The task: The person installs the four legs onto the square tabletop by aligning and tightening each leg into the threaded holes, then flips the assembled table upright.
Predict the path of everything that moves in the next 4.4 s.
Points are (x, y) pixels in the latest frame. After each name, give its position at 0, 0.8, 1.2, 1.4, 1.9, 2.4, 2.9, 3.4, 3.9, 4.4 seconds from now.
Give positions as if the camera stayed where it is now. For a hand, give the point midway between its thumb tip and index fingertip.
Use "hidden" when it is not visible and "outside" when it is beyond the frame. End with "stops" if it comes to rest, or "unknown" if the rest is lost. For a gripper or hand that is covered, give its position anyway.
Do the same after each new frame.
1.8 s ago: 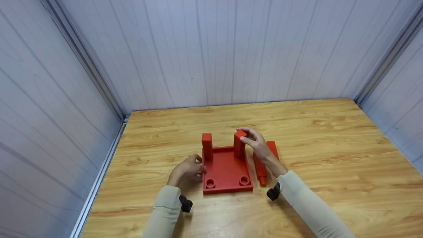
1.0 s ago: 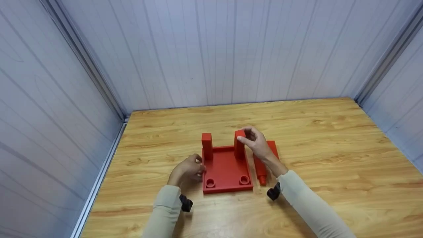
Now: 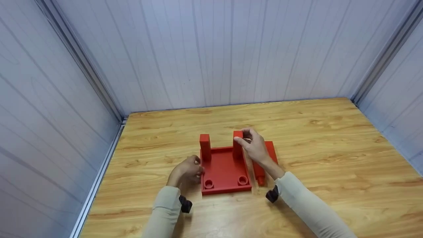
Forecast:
right hand: (235, 134) (237, 131) (246, 126) (251, 127) (260, 128) (265, 131) (270, 132) (273, 137) (269, 142) (268, 146)

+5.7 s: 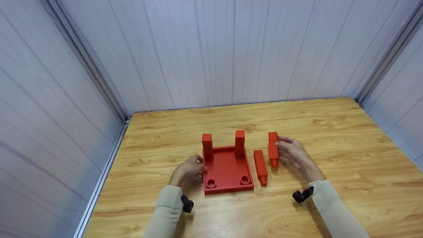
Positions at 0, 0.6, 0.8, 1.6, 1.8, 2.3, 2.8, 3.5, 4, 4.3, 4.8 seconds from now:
red square table leg: (273, 149) (271, 144) (270, 143) (259, 142) (255, 143) (244, 149) (234, 155) (221, 164) (214, 168) (213, 169) (210, 172)
right hand: (275, 138) (273, 133) (272, 132) (261, 130) (257, 131) (245, 136) (235, 143) (222, 153) (215, 159) (214, 160) (212, 165)

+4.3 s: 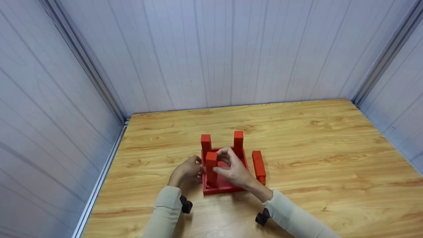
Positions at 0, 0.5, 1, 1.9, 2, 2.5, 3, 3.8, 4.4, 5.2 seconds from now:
right hand: (213, 160) (210, 165) (209, 167) (204, 169) (204, 169) (204, 169) (204, 170) (204, 163) stops

